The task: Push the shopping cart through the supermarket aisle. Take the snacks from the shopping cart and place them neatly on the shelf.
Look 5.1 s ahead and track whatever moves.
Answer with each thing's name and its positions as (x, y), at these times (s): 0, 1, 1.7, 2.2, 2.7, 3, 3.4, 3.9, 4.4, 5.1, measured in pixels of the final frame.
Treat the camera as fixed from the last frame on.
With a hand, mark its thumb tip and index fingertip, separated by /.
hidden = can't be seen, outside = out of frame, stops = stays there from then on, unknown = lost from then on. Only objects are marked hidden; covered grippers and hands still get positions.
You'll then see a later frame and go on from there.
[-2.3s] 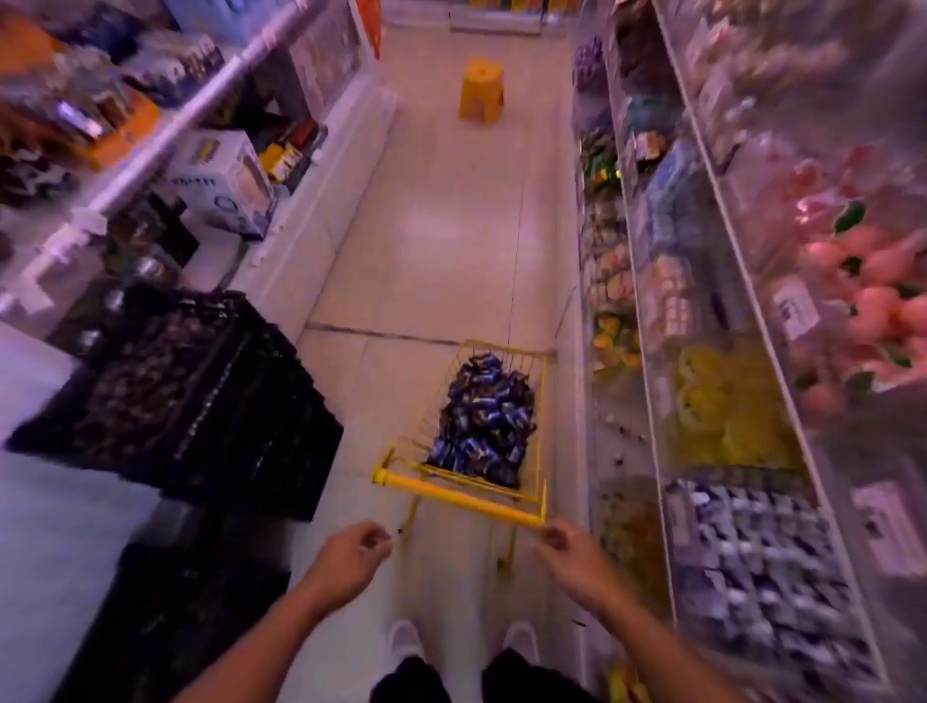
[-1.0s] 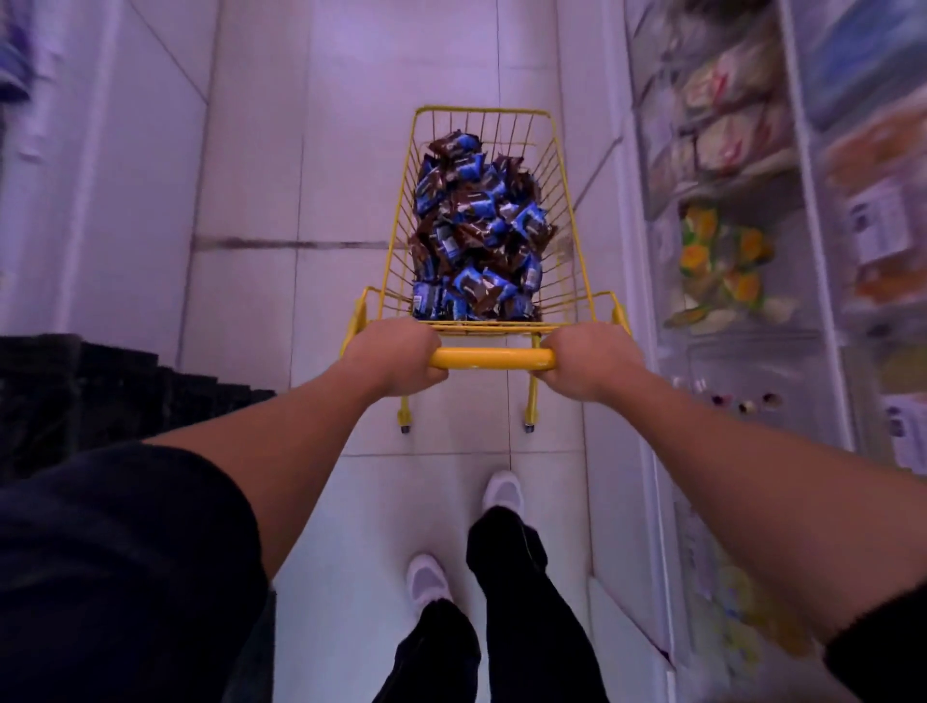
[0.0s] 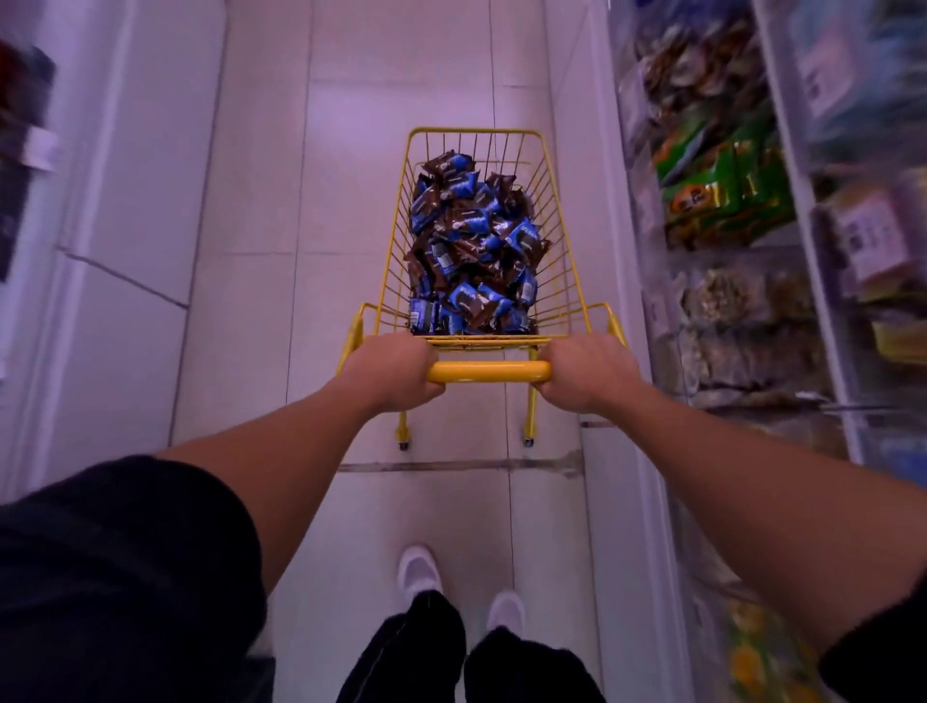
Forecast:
yellow shopping cart: (479, 268) outside outside outside outside outside outside outside outside outside
left hand: (437, 383)/(419, 381) outside outside outside outside outside outside outside outside outside
right hand: (536, 380)/(549, 376) outside outside outside outside outside outside outside outside outside

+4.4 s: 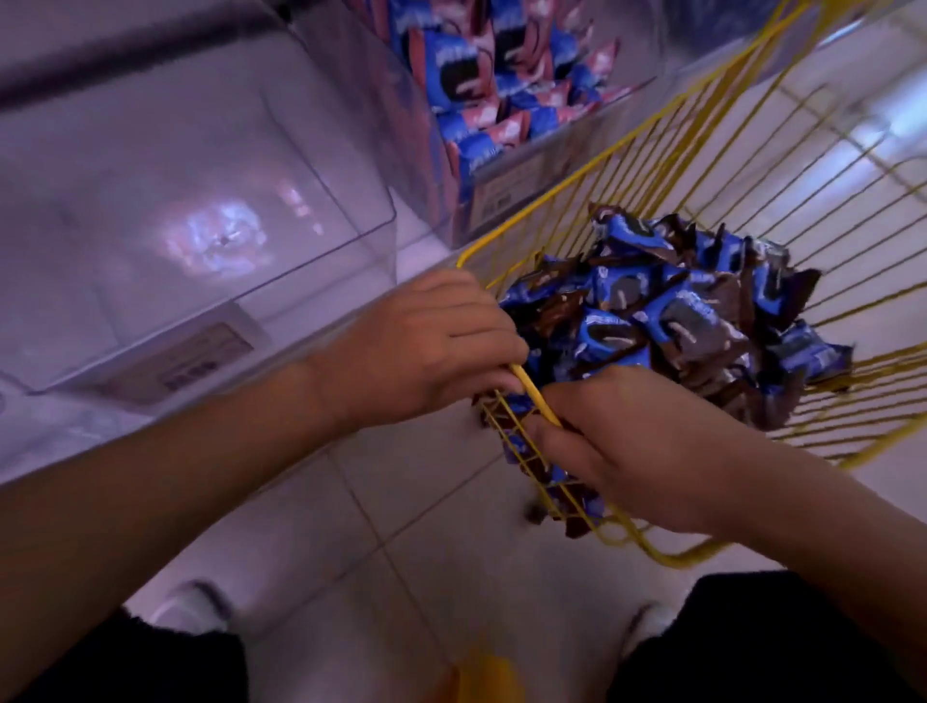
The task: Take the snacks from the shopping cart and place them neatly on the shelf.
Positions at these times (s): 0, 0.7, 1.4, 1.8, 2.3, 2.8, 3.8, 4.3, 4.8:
yellow shopping cart: (681, 319) (652, 355) (652, 355) (712, 320) (669, 324) stops
bunch of blue-brown Oreo packets: hidden hidden hidden hidden hidden (708, 266) (751, 196) (727, 208) (677, 203)
left hand: (524, 370)/(516, 346) (255, 317)/(226, 308) (265, 376)/(235, 363) (532, 423)/(562, 334) (672, 397)/(598, 350) (589, 321)/(629, 287) (707, 278)/(729, 244) (663, 295)/(647, 207) (653, 242)/(673, 229)
right hand: (522, 423)/(580, 444) (313, 324)/(317, 248) (299, 356)/(280, 273) (560, 413)/(581, 421) (667, 413)/(687, 293) (735, 320)/(737, 252) (837, 152)/(735, 162) (896, 232)/(775, 195) (804, 193)/(710, 189)

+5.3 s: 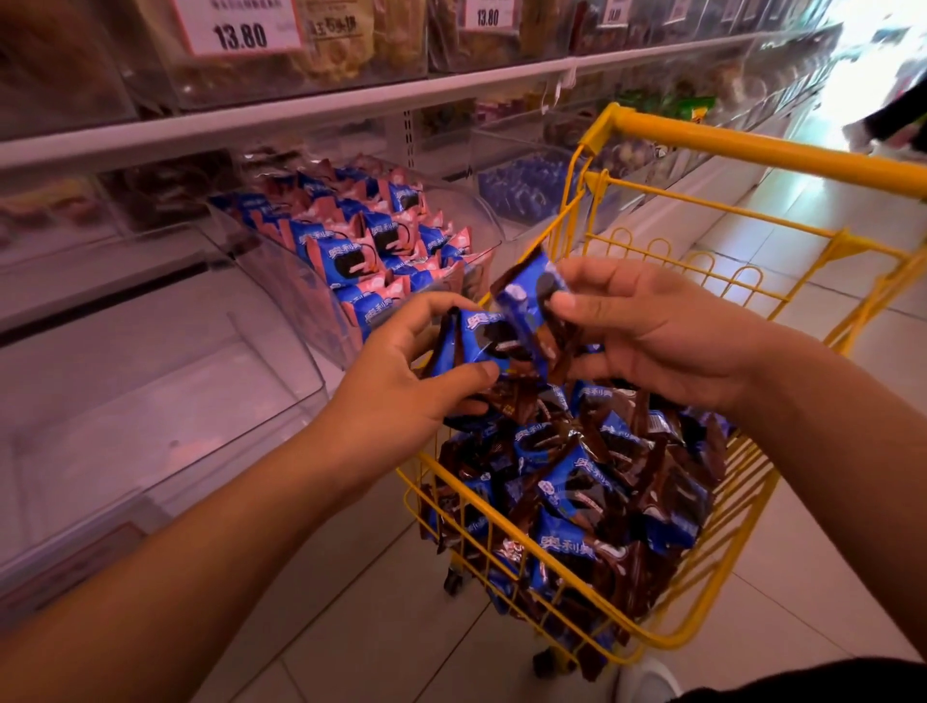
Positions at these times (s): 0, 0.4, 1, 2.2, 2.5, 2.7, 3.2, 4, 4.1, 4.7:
bunch of blue-brown Oreo packets: (507, 330) (478, 333) (154, 343) (66, 405) stops
left hand: (493, 372)/(485, 315) (469, 375)/(460, 273) outside outside (348, 367)/(345, 351) (512, 405)/(500, 350) (537, 379)/(517, 360) (529, 355)/(539, 373) (516, 384)/(522, 346) (505, 365)/(517, 345)
right hand: (556, 308)/(526, 290) (527, 333)/(496, 288) (85, 366)/(83, 343) (38, 403)/(61, 325) (474, 380)/(475, 340) (571, 500)/(534, 404) (600, 496)/(567, 410) (611, 418)/(558, 379) (613, 432)/(561, 384) (586, 424)/(529, 335)

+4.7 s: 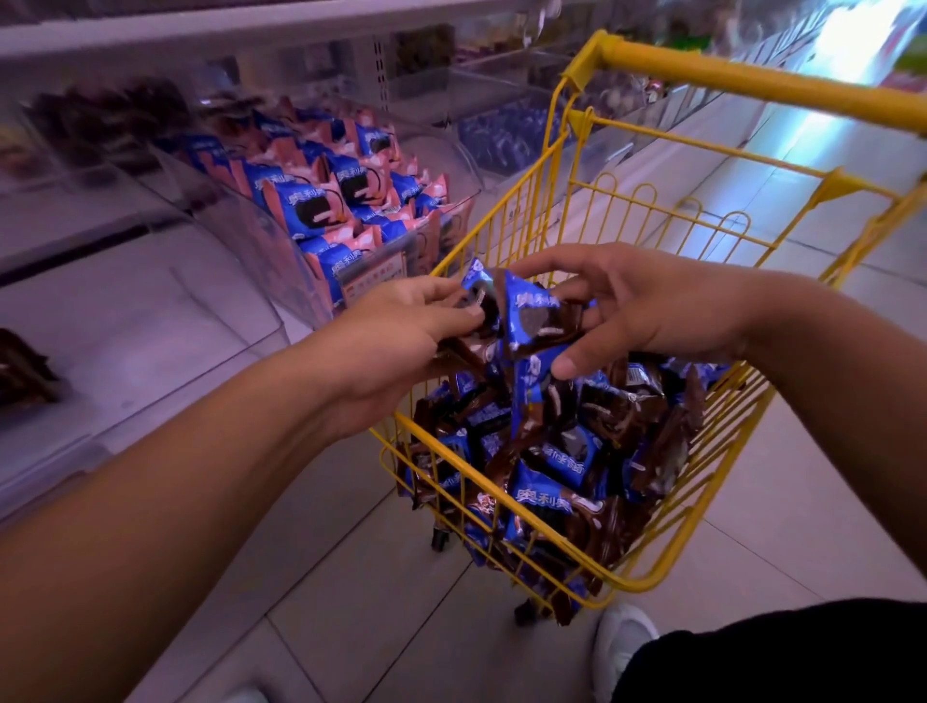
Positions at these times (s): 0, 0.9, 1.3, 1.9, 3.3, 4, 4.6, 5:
bunch of blue-brown Oreo packets: (519, 330) (519, 338) (534, 317) (499, 274) outside outside stops
left hand: (482, 316)/(495, 296) (502, 320)/(504, 296) (513, 333)/(514, 300) (476, 270)/(488, 257) outside outside (551, 461)/(515, 415) (586, 422)/(537, 416)
right hand: (566, 376)/(508, 285) (548, 368)/(500, 277) (575, 289)/(540, 240) (515, 236)/(490, 271) outside (43, 326)/(41, 250) (592, 448)/(570, 343) (595, 418)/(560, 336)

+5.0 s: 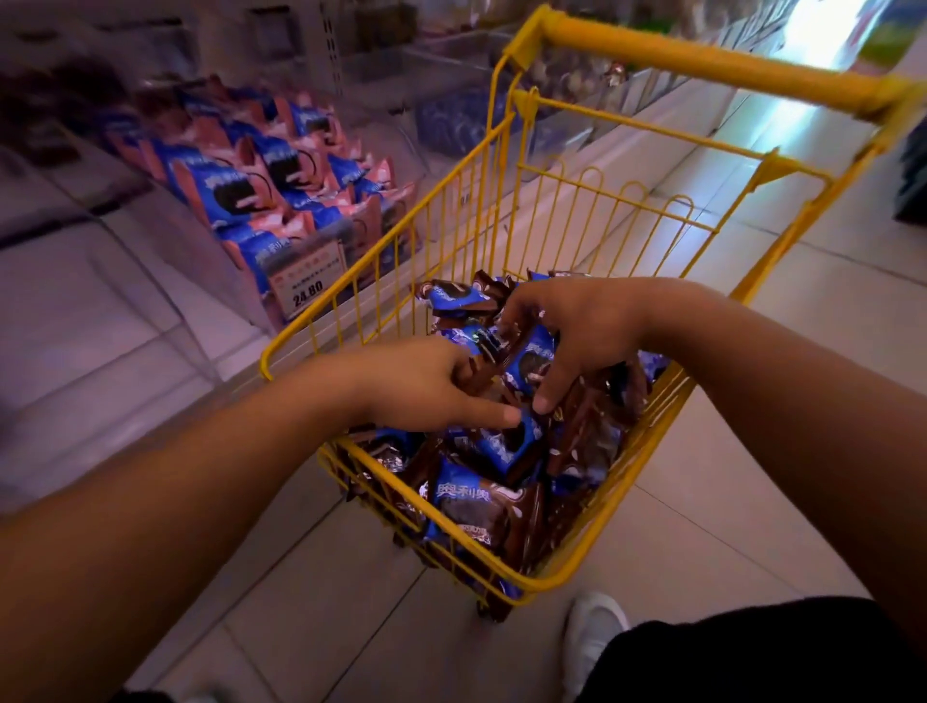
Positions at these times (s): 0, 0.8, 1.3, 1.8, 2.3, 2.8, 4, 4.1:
bunch of blue-brown Oreo packets: (514, 388) (444, 264) (363, 299) (370, 266) (351, 325) (332, 351) outside outside
left hand: (518, 413)/(472, 408) (381, 225)/(389, 237) (335, 281)/(402, 331) (317, 317)/(389, 294) (321, 289)/(392, 308) (303, 217)/(334, 252) outside outside
right hand: (532, 409)/(502, 325) (504, 325)/(461, 269) (418, 330)/(372, 260) (456, 231)/(429, 166) (405, 350)/(359, 238) (354, 409)/(299, 267) outside outside

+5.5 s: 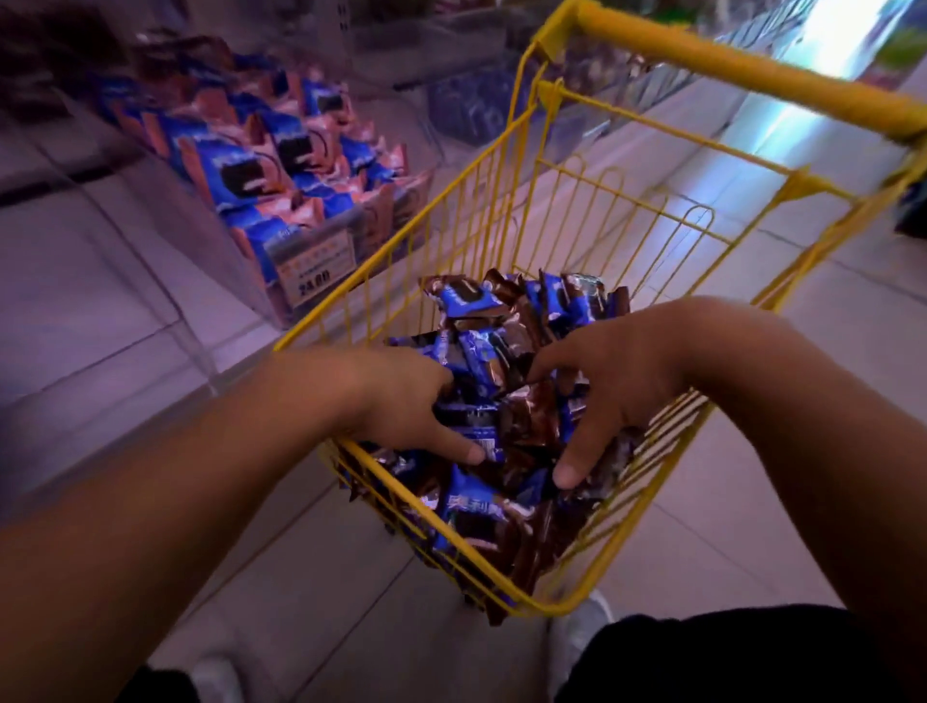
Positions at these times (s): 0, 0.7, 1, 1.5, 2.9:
bunch of blue-brown Oreo packets: (485, 428) (453, 325) (458, 348) (556, 306) (393, 238)
left hand: (482, 460)/(439, 412) (454, 311)/(461, 299) (451, 329)/(461, 321) (438, 306)/(445, 287) (389, 270)/(378, 188)
right hand: (564, 494)/(531, 415) (542, 454)/(499, 403) (492, 422)/(507, 401) (608, 302)/(599, 299) (392, 205)/(413, 142)

